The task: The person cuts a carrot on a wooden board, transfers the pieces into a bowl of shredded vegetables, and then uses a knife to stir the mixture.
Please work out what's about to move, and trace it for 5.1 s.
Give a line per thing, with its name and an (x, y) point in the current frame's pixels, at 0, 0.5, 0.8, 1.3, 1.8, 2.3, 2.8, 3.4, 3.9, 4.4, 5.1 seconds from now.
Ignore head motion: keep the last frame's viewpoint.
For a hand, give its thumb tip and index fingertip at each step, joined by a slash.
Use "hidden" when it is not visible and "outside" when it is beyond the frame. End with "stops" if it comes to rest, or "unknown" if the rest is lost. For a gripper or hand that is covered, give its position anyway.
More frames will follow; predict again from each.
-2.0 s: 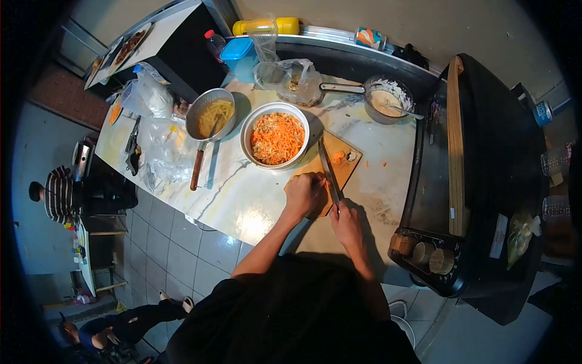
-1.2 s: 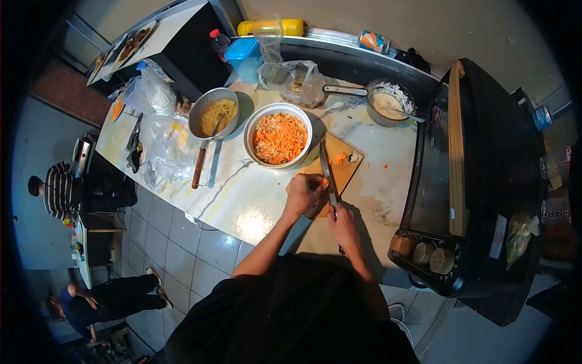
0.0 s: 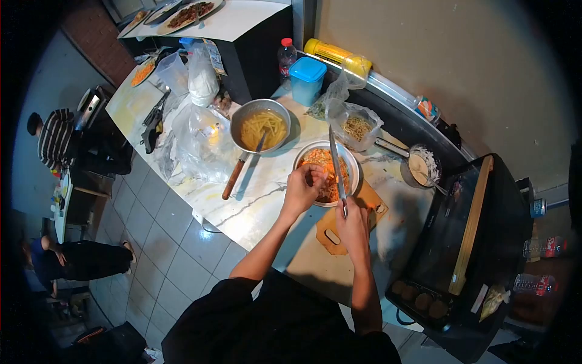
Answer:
kitchen knife: (339, 177) (339, 174) (344, 169) (341, 174) (375, 193) (378, 218) (372, 235) (358, 241) (360, 235) (361, 220) (361, 227)
wooden cutting board: (353, 217) (353, 217) (353, 217) (353, 217) (353, 217) (353, 217) (353, 217) (353, 217) (357, 224) (363, 225) (363, 225)
small carrot piece: hidden hidden hidden hidden hidden (370, 205) (363, 207) (354, 223) (347, 228) (353, 218) (356, 225)
left hand: (325, 171)/(322, 168) (317, 171)/(315, 163) (331, 175)/(327, 166) (322, 168)/(321, 159) (319, 178)/(319, 164) (349, 190)/(350, 178) (361, 213)/(365, 204) (355, 221)/(353, 218) (351, 228)/(349, 224) (350, 216)/(351, 212) (351, 226)/(356, 220)
right hand: (340, 200)/(343, 203) (341, 194)/(344, 195) (347, 190)/(351, 193) (341, 188)/(343, 196) (372, 209)/(370, 218) (373, 241)/(372, 248) (366, 252)/(366, 259) (351, 252)/(350, 258) (355, 249)/(356, 252) (352, 240)/(357, 240) (353, 247)/(355, 248)

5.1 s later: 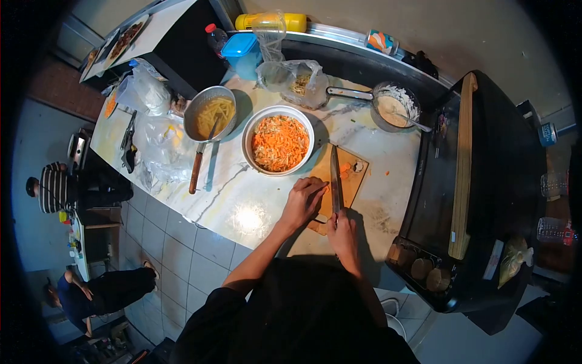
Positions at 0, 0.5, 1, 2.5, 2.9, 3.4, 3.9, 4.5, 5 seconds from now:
left hand: (322, 190)/(325, 183) (323, 194)/(327, 188) (324, 197)/(329, 188) (330, 214)/(328, 188) (330, 211)/(326, 187) (326, 214)/(325, 186) (325, 214)/(326, 188) (328, 212)/(329, 189) (330, 206)/(334, 185)
right hand: (331, 214)/(336, 214) (332, 214)/(337, 214) (333, 210)/(337, 210) (335, 217)/(342, 213) (337, 223)/(342, 218) (336, 217)/(343, 216) (332, 217)/(340, 219) (332, 219)/(344, 216) (341, 216)/(348, 217)

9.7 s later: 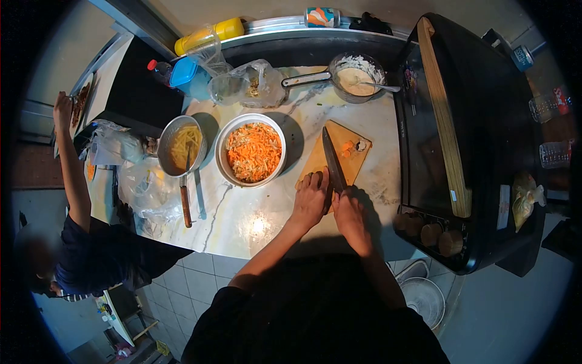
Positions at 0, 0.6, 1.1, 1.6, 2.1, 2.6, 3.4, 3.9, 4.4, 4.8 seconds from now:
kitchen knife: (335, 167) (332, 166) (335, 167) (332, 168) (331, 167) (333, 168) (339, 170) (337, 172) (298, 159) (275, 151)
small carrot piece: hidden hidden hidden hidden hidden hidden (326, 172) (330, 171) (282, 151) (246, 149)
left hand: (328, 192)/(325, 166) (331, 193)/(326, 167) (326, 193)/(324, 169) (327, 193)/(324, 168) (331, 194)/(324, 167) (327, 188)/(325, 169) (329, 172)/(324, 162) (329, 170)/(324, 163) (286, 152)/(281, 142) (244, 150)/(240, 141)
right hand: (335, 194)/(342, 196) (335, 194)/(342, 199) (336, 193)/(345, 194) (332, 195)/(338, 200) (333, 195)/(343, 196) (339, 194)/(346, 193) (343, 195)/(348, 195) (338, 199)/(343, 199) (307, 185)/(315, 186) (292, 175)/(301, 176)

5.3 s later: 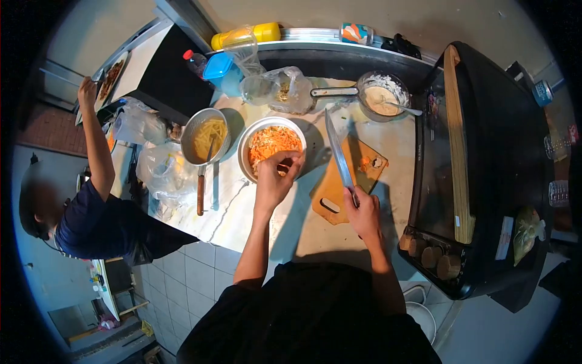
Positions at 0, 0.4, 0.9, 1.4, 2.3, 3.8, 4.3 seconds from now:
kitchen knife: (341, 162) (364, 180) (375, 177) (381, 178) (358, 186) (353, 182) (352, 180)
small carrot chunk: (365, 162) (364, 162) (364, 163) (359, 164) (346, 175) stops
left hand: (298, 160)/(298, 152) (347, 179)/(347, 168) (361, 169)/(361, 160) (360, 164)/(359, 158) (343, 173)/(343, 168) stops
right hand: (345, 189)/(349, 192) (362, 209)/(364, 213) (372, 204)/(373, 207) (376, 204)/(376, 209) (357, 216)/(363, 216) (348, 214)/(359, 207) (350, 217)/(357, 211)

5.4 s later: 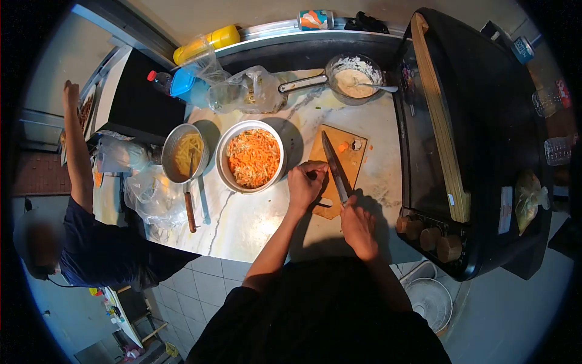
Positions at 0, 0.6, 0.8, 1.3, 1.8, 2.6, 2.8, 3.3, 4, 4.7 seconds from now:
right hand: (345, 208)/(354, 200) (344, 208)/(352, 203) (347, 207)/(358, 200) (340, 204)/(347, 204) (339, 204)/(345, 207) (344, 204)/(353, 203) (339, 205)/(351, 199) (333, 205)/(343, 207) (329, 206)/(337, 208) (339, 206)/(350, 206)

